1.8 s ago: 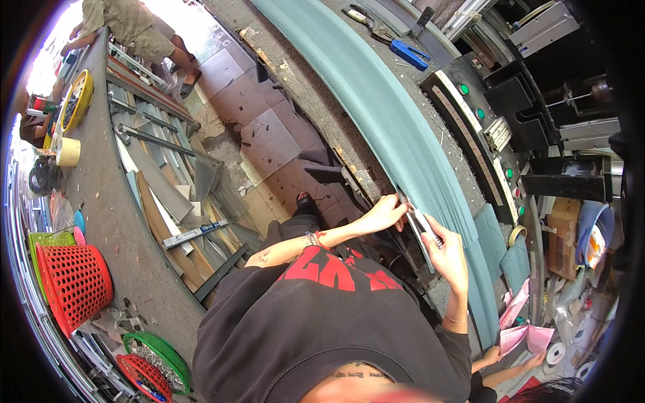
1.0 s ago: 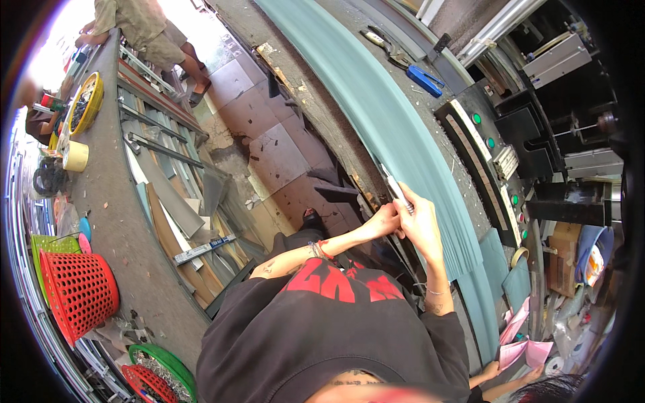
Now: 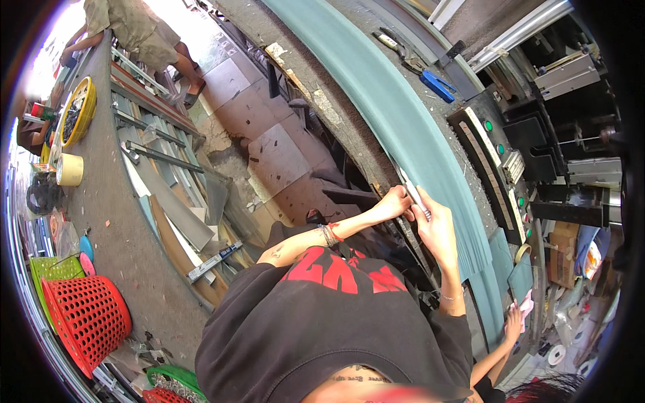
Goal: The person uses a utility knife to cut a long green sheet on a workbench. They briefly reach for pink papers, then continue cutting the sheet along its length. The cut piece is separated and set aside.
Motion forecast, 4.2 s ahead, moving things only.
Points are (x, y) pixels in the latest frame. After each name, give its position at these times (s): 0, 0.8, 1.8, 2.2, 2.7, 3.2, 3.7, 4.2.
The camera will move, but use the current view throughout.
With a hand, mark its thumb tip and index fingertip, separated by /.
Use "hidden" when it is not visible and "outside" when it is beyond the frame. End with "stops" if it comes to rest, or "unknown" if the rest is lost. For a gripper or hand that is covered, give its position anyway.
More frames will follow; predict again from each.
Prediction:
utility knife: (412, 190) (384, 138) (371, 118) (360, 114) (345, 95) (299, 39) (279, 17) outside
long green pleated sheet: (399, 123) (390, 101) (390, 97) (386, 92) (379, 81) (345, 45) (312, 12) outside
left hand: (415, 197)/(417, 204) (421, 192)/(422, 196) (383, 139)/(389, 154) (374, 132)/(380, 145) (377, 137)/(378, 148) (379, 150)/(380, 159) (327, 69)/(325, 81) (285, 17)/(285, 27)
right hand: (416, 206)/(419, 188) (387, 152)/(391, 135) (370, 130)/(371, 121) (361, 126)/(365, 108) (343, 103)/(347, 90) (298, 45)/(300, 40) (277, 20)/(283, 17) (261, 0)/outside

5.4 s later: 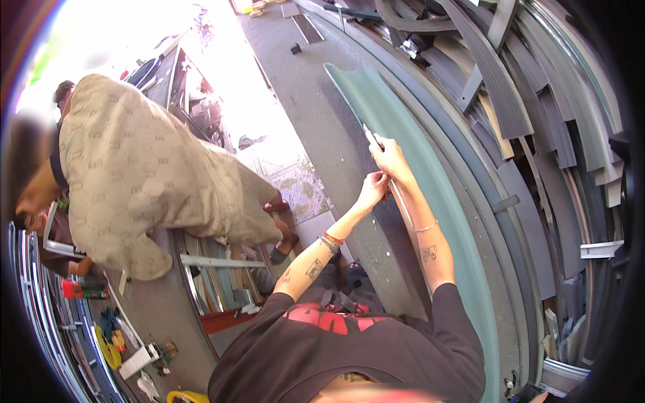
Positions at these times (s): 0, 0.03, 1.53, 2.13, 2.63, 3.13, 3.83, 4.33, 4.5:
utility knife: (371, 138) (369, 134) (455, 218) outside outside outside outside stops
long green pleated sheet: (428, 176) (427, 171) (457, 258) (480, 386) (484, 391) outside outside stops
left hand: (388, 171)/(391, 184) (386, 166)/(390, 179) (389, 195)/(391, 183) (458, 374)/(471, 376) outside outside outside (495, 401)/(493, 391) (495, 394)/(491, 384)
right hand: (371, 147)/(373, 138) (369, 143)/(372, 135) (442, 232)/(458, 214) outside outside outside outside outside outside

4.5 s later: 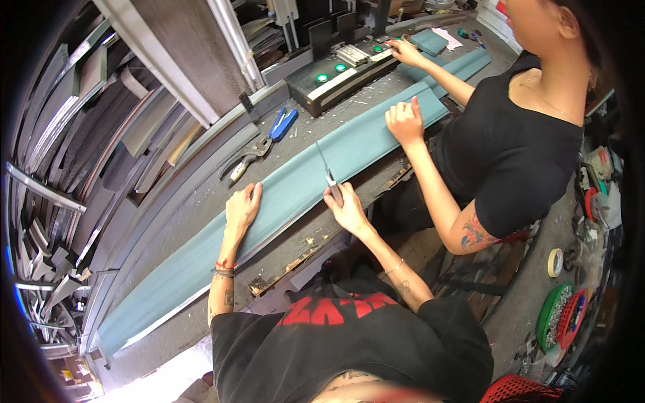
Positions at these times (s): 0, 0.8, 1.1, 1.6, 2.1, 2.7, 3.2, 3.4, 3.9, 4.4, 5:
utility knife: (332, 182) (325, 232) (357, 201) (335, 170) (339, 202) (361, 217) (377, 217) (379, 219) (376, 206) (373, 205) (383, 200)
long green pleated sheet: (287, 188) (236, 262) (236, 262) (236, 262) (236, 262) (236, 262) (233, 278) (234, 278) (240, 269) (244, 268) (254, 257)
left hand: (259, 186)/(252, 195) (290, 269)/(285, 267) (328, 244)/(322, 231) (328, 234)/(319, 224) (325, 246)/(313, 239) (336, 245)/(319, 241) (327, 234)/(321, 226) (324, 235)/(322, 225) (329, 238)/(326, 231) (331, 236)/(330, 229) (329, 240)/(331, 233)
right hand: (324, 198)/(326, 193) (330, 242)/(327, 231) (365, 214)/(363, 205) (345, 181)/(345, 173) (353, 214)/(349, 201) (375, 223)/(371, 209) (385, 223)/(375, 210) (387, 225)/(376, 212) (389, 208)/(377, 197) (385, 206)/(373, 196) (398, 199)/(383, 191)

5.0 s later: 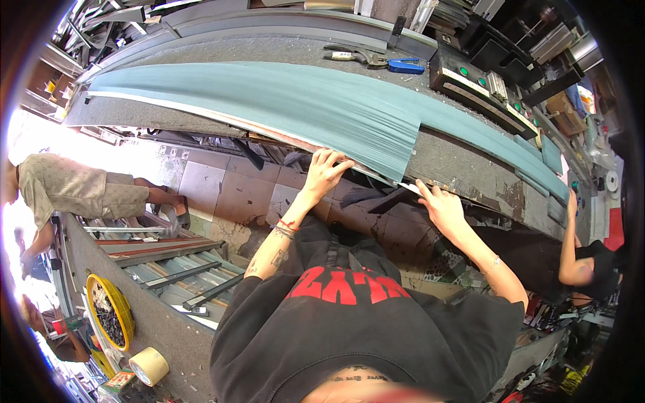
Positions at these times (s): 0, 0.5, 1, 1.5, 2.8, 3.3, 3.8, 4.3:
utility knife: (411, 187) (443, 217) (409, 192) (402, 199) (380, 196) stops
long green pleated sheet: (287, 103) (290, 101) (284, 99) (276, 103) (266, 116) (264, 119) (266, 123) (267, 124)
left hand: (344, 167)/(352, 162) (356, 179)/(361, 170) (365, 165)/(364, 168) (364, 179)/(367, 182) (363, 185)/(365, 186) stops
right hand: (421, 201)/(419, 180) (449, 230)/(453, 217) (416, 209)/(421, 196) (406, 206)/(408, 206) (383, 202)/(395, 208) (383, 202)/(395, 209) (385, 207)/(394, 213) (384, 206)/(392, 205)

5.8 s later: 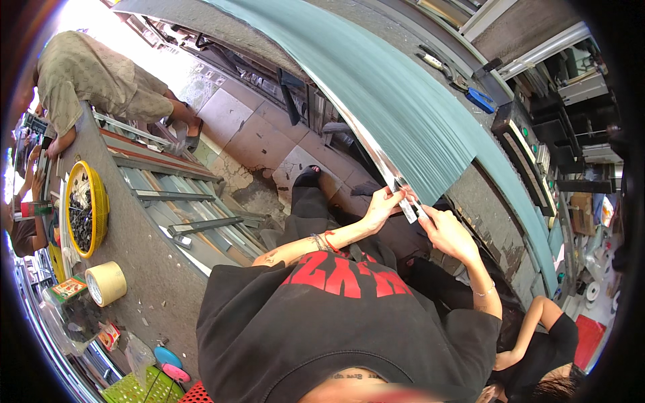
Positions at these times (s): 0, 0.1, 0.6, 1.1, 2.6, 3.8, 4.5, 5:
utility knife: (418, 210) (417, 207) (415, 199) (402, 177) (396, 150) (362, 118) (322, 81) (316, 78)
long green pleated sheet: (368, 87) (370, 87) (368, 86) (363, 78) (348, 63) (340, 47) (331, 45) (311, 30)
left hand: (402, 190)/(407, 188) (404, 191)/(410, 189) (406, 192)/(412, 189) (406, 191)/(412, 192) (387, 146)/(394, 154) (354, 116)/(358, 128) (351, 117)/(358, 128) (310, 78)/(321, 93)
right hand: (422, 219)/(422, 208) (421, 216)/(421, 209) (417, 208)/(414, 198) (403, 182)/(400, 176) (404, 158)/(394, 151) (361, 115)/(355, 114) (317, 78)/(316, 82) (310, 73)/(311, 84)

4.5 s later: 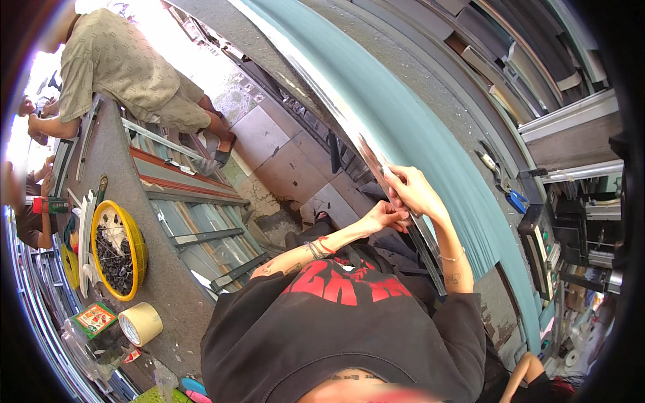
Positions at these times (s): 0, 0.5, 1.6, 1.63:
utility knife: (389, 176) (385, 172) (356, 140) (356, 138)
long green pleated sheet: (401, 126) (387, 109) (372, 96) (371, 96)
left hand: (406, 212)/(408, 220) (375, 163)/(380, 177) (335, 115)/(333, 126) (335, 115)/(333, 125)
right hand: (386, 175)/(382, 172) (381, 169)/(377, 174) (362, 160)/(367, 147) (358, 159)/(364, 144)

